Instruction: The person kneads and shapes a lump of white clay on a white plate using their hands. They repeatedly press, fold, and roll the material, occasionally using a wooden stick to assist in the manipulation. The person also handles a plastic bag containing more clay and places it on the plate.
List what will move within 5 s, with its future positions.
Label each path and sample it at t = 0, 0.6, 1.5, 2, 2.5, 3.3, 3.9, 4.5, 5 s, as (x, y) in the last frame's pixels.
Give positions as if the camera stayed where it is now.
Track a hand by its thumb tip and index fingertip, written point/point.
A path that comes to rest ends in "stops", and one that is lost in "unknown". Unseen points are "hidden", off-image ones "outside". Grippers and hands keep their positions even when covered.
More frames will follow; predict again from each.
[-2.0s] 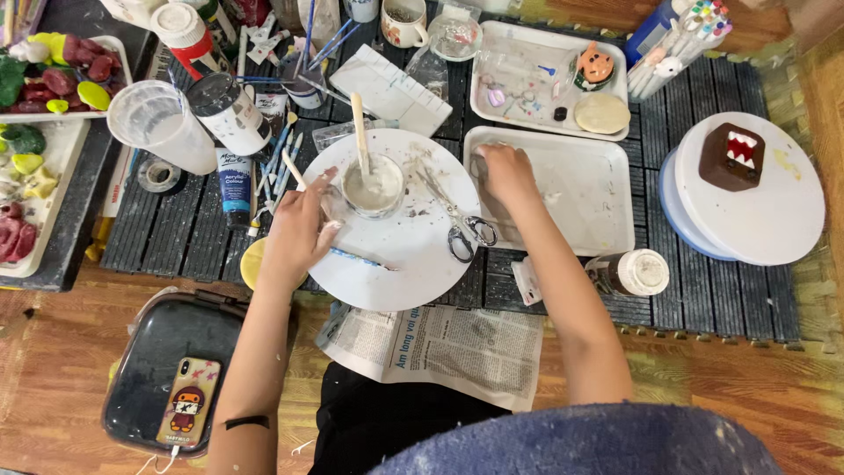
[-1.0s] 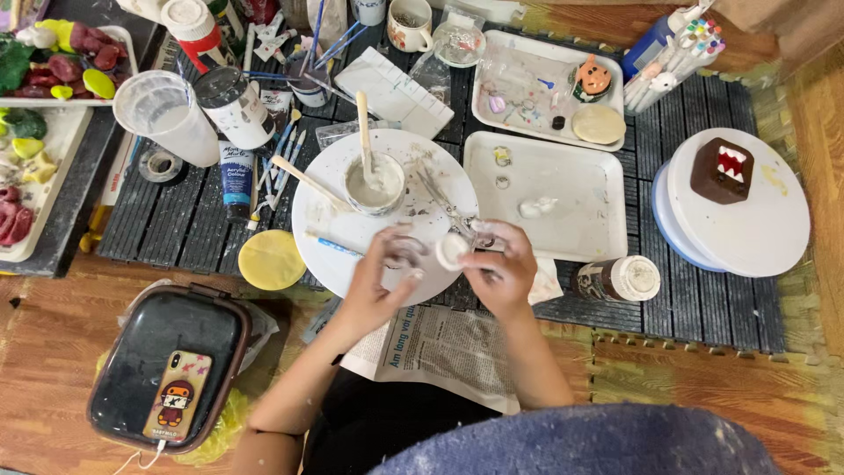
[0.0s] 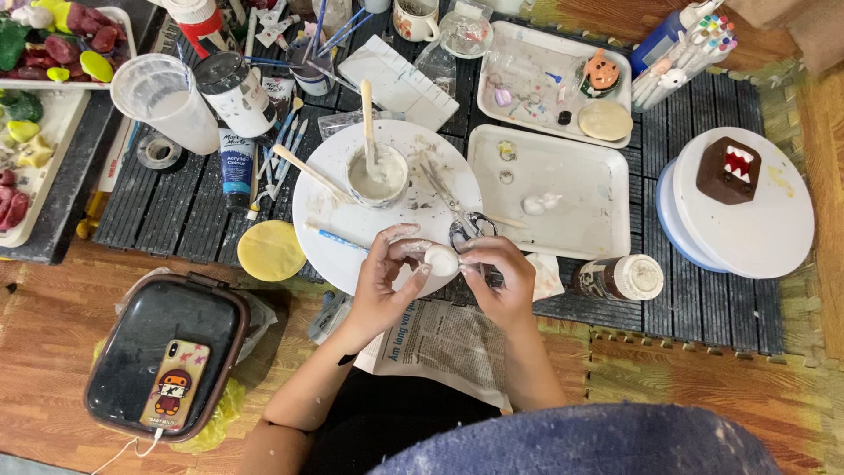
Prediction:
white clay lump: (440, 261) (440, 261) (431, 268) (423, 265) (411, 254) (404, 253) (404, 256) (389, 249) (375, 242)
small thin ring mold: hidden hidden hidden hidden (446, 276) (467, 263) (466, 266) (459, 271) (442, 280)
left hand: (427, 274)/(415, 227) (435, 276)/(422, 234) (425, 280)/(417, 243) (419, 284)/(410, 237) (414, 269)/(401, 226) (405, 260)/(400, 227) (405, 260)/(398, 229) (398, 260)/(393, 247) (435, 296)/(436, 273)
right hand: (466, 266)/(468, 258) (462, 271)/(465, 264) (451, 279)/(455, 273) (437, 278)/(445, 278) (452, 270)/(458, 271) (467, 258)/(466, 254) (467, 262)/(462, 260) (459, 274)/(465, 262) (455, 285)/(463, 268)

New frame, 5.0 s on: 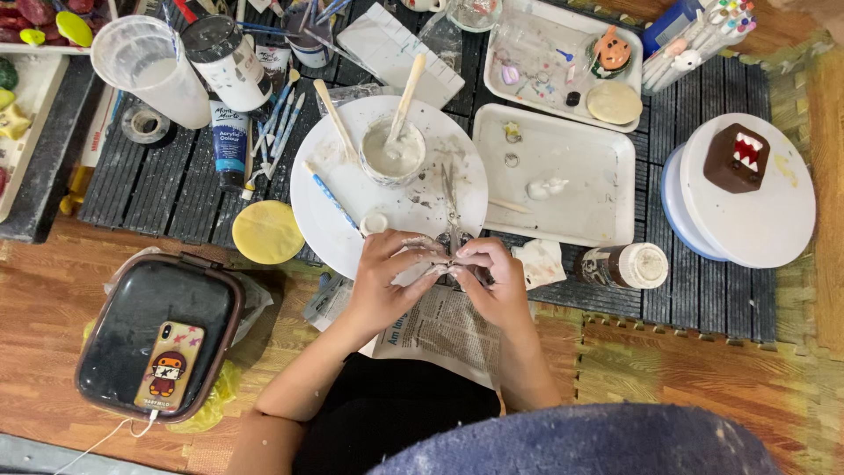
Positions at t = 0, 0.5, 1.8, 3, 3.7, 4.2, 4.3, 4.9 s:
white clay lump: (374, 224) (374, 224) (374, 224) (376, 224) (375, 223) (381, 232) (392, 243) (389, 243)
small thin ring mold: (444, 264) (442, 259) (448, 272) (542, 163) (504, 158) stops
left hand: (437, 280)/(439, 257) (439, 280)/(436, 258) (446, 287)/(441, 269) (374, 245)/(362, 216) (372, 256)/(351, 221) (370, 260)/(361, 241) (380, 259)/(369, 230) (390, 255)/(386, 241)
right hand: (456, 268)/(465, 252) (455, 268)/(456, 260) (456, 282)/(455, 278) (539, 166)/(546, 164) (405, 243)/(405, 223) (396, 238)/(390, 226) (404, 241)/(399, 233) (411, 244)/(410, 238)

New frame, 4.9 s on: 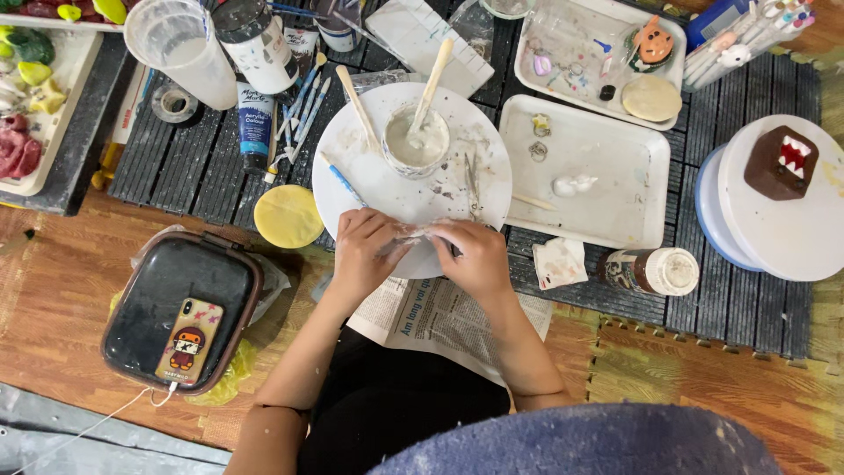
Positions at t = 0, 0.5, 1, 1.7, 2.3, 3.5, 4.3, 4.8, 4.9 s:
blue sculpting tool: (344, 181) (344, 181) (344, 181) (344, 181) (344, 181) (344, 181) (311, 170) (345, 133) (356, 123)
black-handled scissors: (472, 195) (472, 195) (472, 195) (472, 195) (472, 195) (472, 195) (481, 164) (478, 161) (478, 156)
left hand: (411, 246)/(408, 231) (405, 247)/(403, 232) (402, 250)/(403, 231) (410, 253)/(408, 237) (404, 241)/(406, 228) (376, 260)/(367, 236) (326, 216)/(320, 195) (332, 159)/(328, 138) (344, 158)/(335, 139)
right hand: (433, 235)/(433, 229) (442, 236)/(447, 230) (449, 238)/(449, 231) (433, 245)/(427, 233) (432, 233)/(427, 221) (463, 252)/(472, 228) (470, 198)/(496, 156) (475, 195)/(490, 158) (475, 192)/(493, 151)

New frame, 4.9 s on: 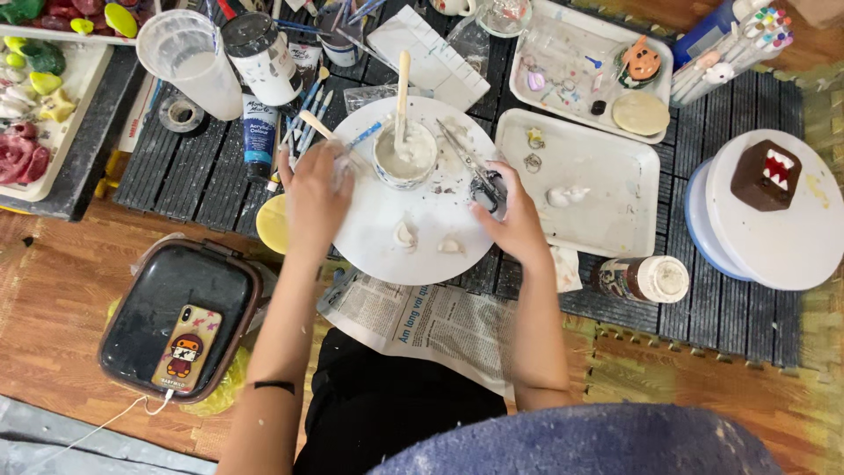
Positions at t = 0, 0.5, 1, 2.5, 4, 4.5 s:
small cup of white paste: (405, 154) (388, 164) (395, 166) (397, 166) (407, 160) (407, 160)
paste-coated wooden stick: (402, 100) (357, 127) (386, 165) (451, 180) (486, 252) (504, 247)
blue sculpting tool: (360, 137) (349, 151) stops
left hand: (347, 171)/(339, 153) (416, 210)/(360, 144) (403, 206)/(370, 146) (405, 209)/(362, 147) (393, 249)/(397, 228) (401, 262)/(397, 229)
right hand: (474, 204)/(491, 164) (387, 108)/(390, 108) (456, 148)/(450, 140) (495, 170)/(479, 172) (507, 284)/(499, 272) (533, 276)/(523, 259)

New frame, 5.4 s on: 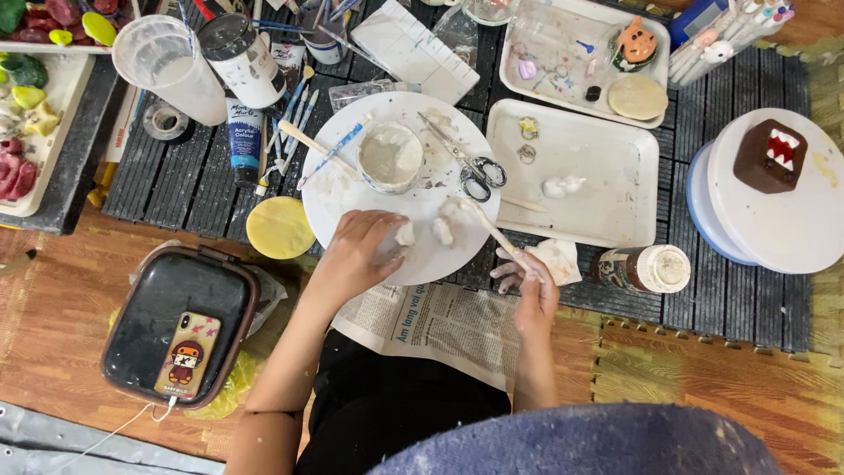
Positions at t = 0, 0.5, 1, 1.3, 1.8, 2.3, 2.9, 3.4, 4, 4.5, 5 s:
white clay lump: (405, 234) (434, 225) (435, 230) (437, 243) (445, 233) (447, 223) (433, 234) (431, 233) (425, 229) stops
paste-coated wooden stick: (498, 237) (503, 238) (493, 237) (497, 240) (495, 237) (493, 237) (493, 231) (435, 163) stops
left hand: (400, 259)/(403, 220) (417, 236)/(425, 202) (426, 238)/(424, 210) (437, 252)/(437, 235) (441, 260)/(445, 234) (441, 256)/(445, 221) (437, 265)/(429, 229) (433, 268)/(418, 222) (430, 245)/(416, 216) (425, 239)/(410, 194) (422, 240)/(411, 194)
right hand: (531, 271)/(518, 252) (533, 270)/(519, 250) (526, 271)/(512, 253) (525, 270)/(513, 253) (524, 269)/(512, 253) (526, 268)/(512, 253) (531, 262)/(515, 245) (478, 190)/(486, 161) (498, 242)/(497, 240) (423, 234)/(427, 208) (428, 233)/(429, 215)

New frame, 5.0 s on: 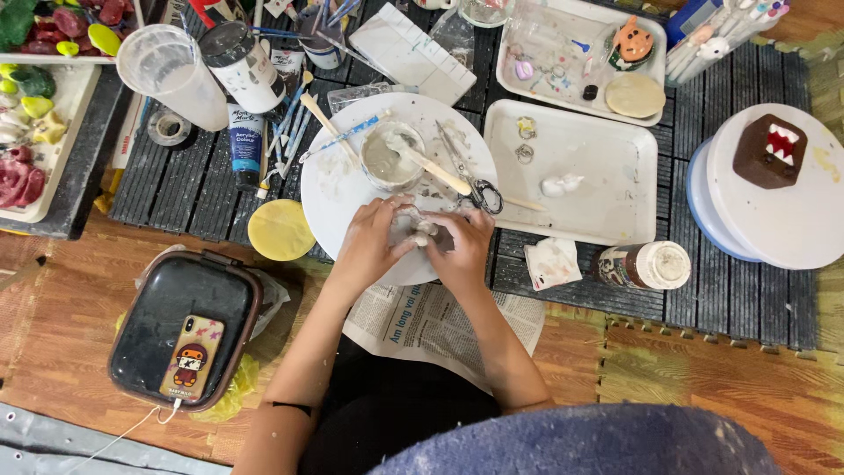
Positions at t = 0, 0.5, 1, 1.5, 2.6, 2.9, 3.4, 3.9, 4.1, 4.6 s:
white clay lump: (423, 232) (422, 233) (421, 234) (415, 231) (422, 227) (421, 226) (420, 228) (432, 215) (421, 220) (411, 226)
left hand: (419, 243)/(408, 198) (411, 252)/(407, 220) (400, 249)/(404, 221) (403, 246)/(401, 221) (400, 247)/(398, 227) (401, 247)/(401, 228) (402, 246)/(403, 230) (410, 248)/(398, 207) (409, 253)/(405, 218) (399, 239)/(398, 221)
right hand: (426, 236)/(426, 219) (423, 243)/(433, 220) (430, 242)/(436, 218) (422, 241)/(426, 215) (436, 232)/(439, 212) (433, 233)/(436, 214) (425, 237)/(431, 216) (440, 224)/(445, 206) (432, 229)/(436, 210) (418, 240)/(423, 217)

